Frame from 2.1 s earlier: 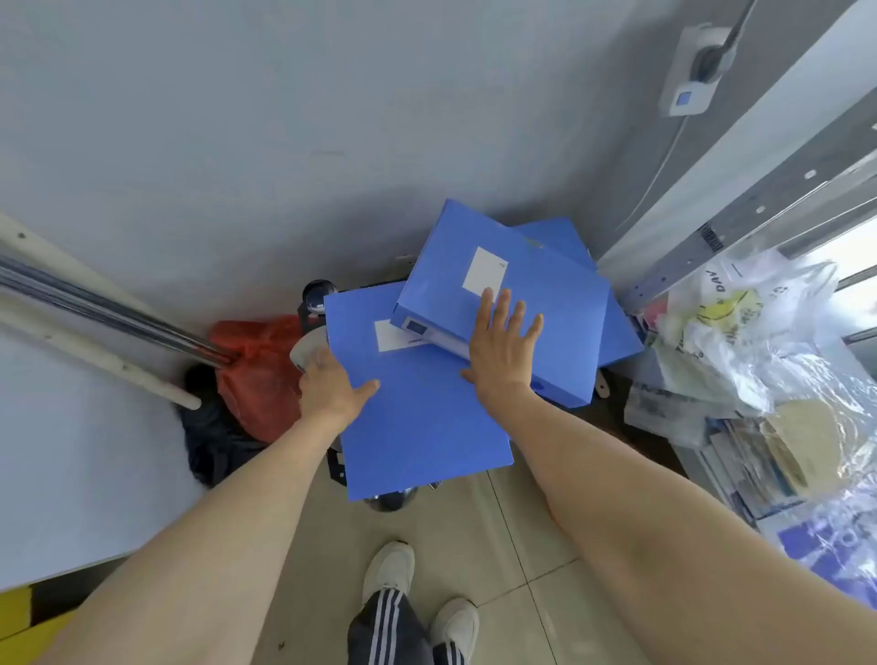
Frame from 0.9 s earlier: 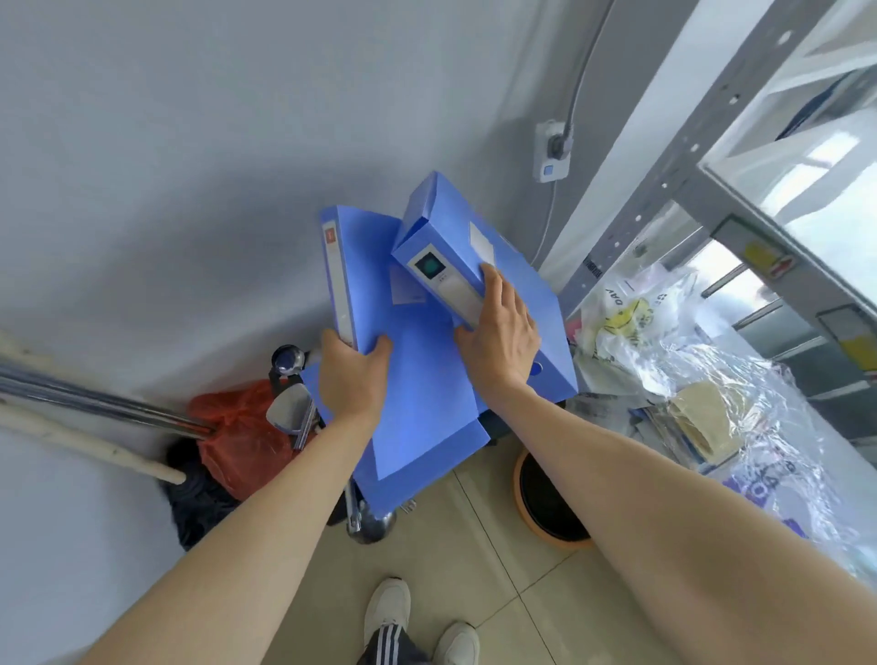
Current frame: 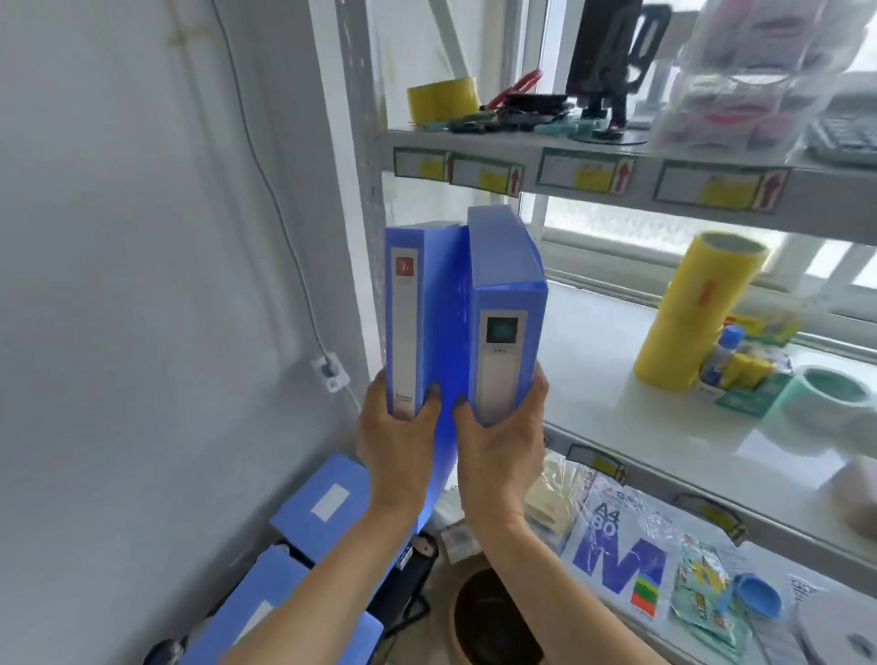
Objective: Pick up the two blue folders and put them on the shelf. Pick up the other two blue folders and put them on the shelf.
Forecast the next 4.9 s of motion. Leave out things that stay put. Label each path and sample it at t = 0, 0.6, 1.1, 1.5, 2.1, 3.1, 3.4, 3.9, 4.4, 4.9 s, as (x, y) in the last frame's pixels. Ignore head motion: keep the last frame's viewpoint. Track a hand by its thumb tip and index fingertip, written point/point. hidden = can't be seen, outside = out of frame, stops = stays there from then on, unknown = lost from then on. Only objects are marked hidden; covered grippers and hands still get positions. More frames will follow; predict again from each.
thin blue folder with red logo: (422, 336) (482, 260) (475, 256) (476, 259) (483, 269) stops
thick blue folder with green logo: (503, 329) (530, 269) (514, 261) (515, 265) (520, 276) stops
thick blue folder with green logo: (267, 614) (267, 614) (267, 614) (267, 614) (267, 614) (267, 614) (251, 646) (218, 664) outside (208, 646)
thick blue folder with green logo: (333, 510) (333, 510) (333, 510) (333, 510) (333, 510) (333, 510) (333, 510) (330, 527) (334, 527) (323, 513)
left hand: (434, 385)/(416, 370) (491, 288)/(473, 285) (492, 286)/(477, 273) (493, 322)/(475, 301) (490, 343)/(463, 304) (250, 659)/outside outside outside outside outside
right hand: (460, 396)/(524, 354) (502, 299)/(556, 274) (492, 288)/(543, 271) (489, 309)/(536, 295) (497, 323)/(543, 315) (340, 571)/(345, 550) (339, 570)/(331, 549) (331, 581)/(319, 541) (342, 582)/(316, 537) (340, 554)/(321, 512)

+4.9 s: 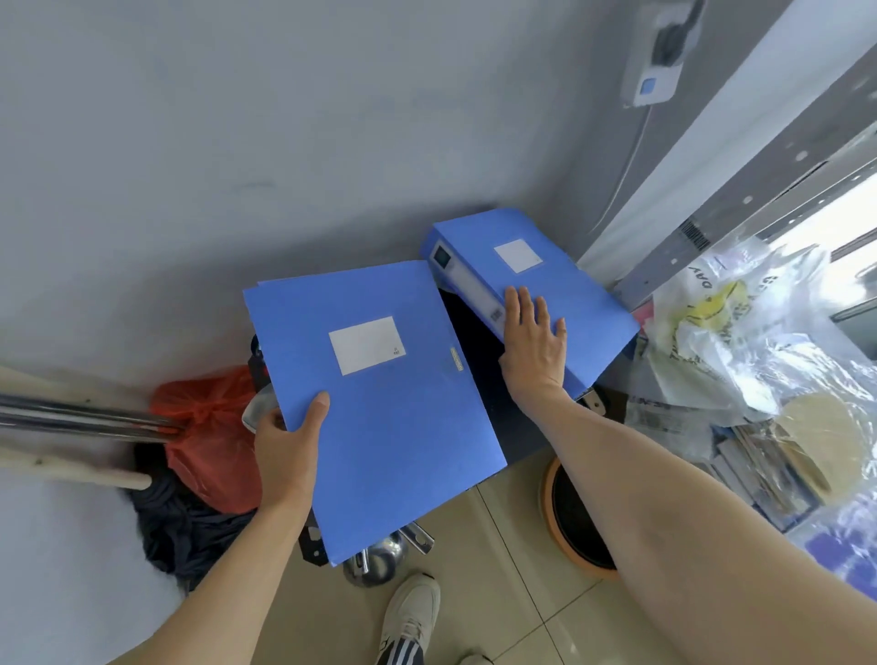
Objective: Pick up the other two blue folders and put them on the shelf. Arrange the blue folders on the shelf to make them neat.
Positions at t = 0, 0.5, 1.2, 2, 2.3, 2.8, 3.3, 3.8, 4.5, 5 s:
thick blue folder with green logo: (377, 404) (502, 308) hidden hidden hidden hidden outside outside outside outside
thick blue folder with green logo: (534, 295) (636, 229) hidden hidden hidden outside outside outside outside outside
left hand: (326, 395)/(315, 402) (456, 299)/(412, 309) unknown
right hand: (516, 359)/(517, 292) (622, 314)/(689, 246) unknown

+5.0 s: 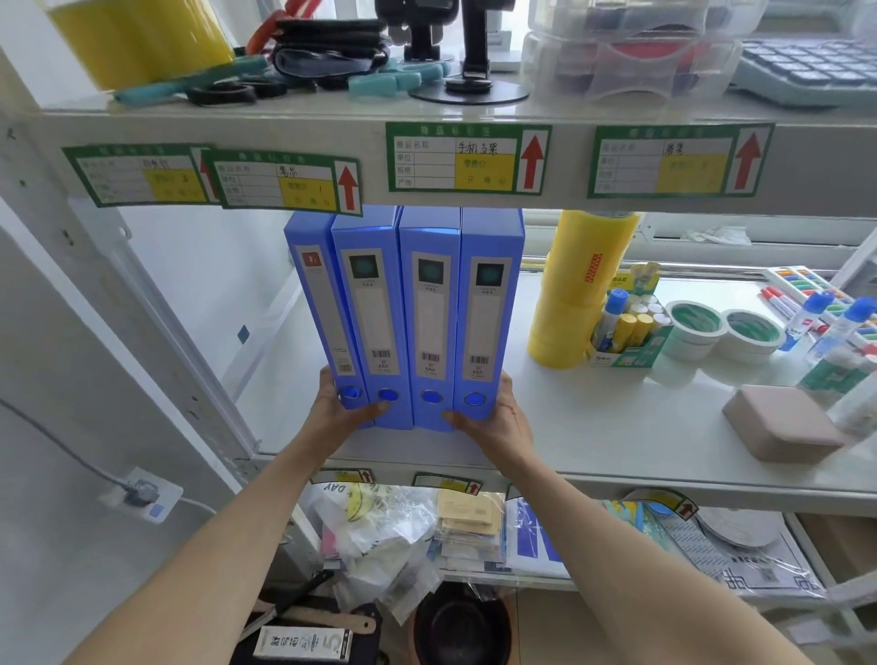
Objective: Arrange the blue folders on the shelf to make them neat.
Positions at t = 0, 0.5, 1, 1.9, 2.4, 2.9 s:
thin blue folder with red logo: (326, 313) (325, 311) (301, 312) (320, 311) stops
left hand: (389, 399)/(359, 362) (388, 395)/(355, 360) (379, 390)/(348, 348) (381, 376)/(353, 331) (381, 381)/(352, 337) (383, 392)/(352, 346)
right hand: (444, 413)/(484, 371) (448, 412)/(488, 372) (443, 409)/(492, 360) (441, 401)/(495, 352) (447, 405)/(506, 350) (451, 408)/(510, 355)

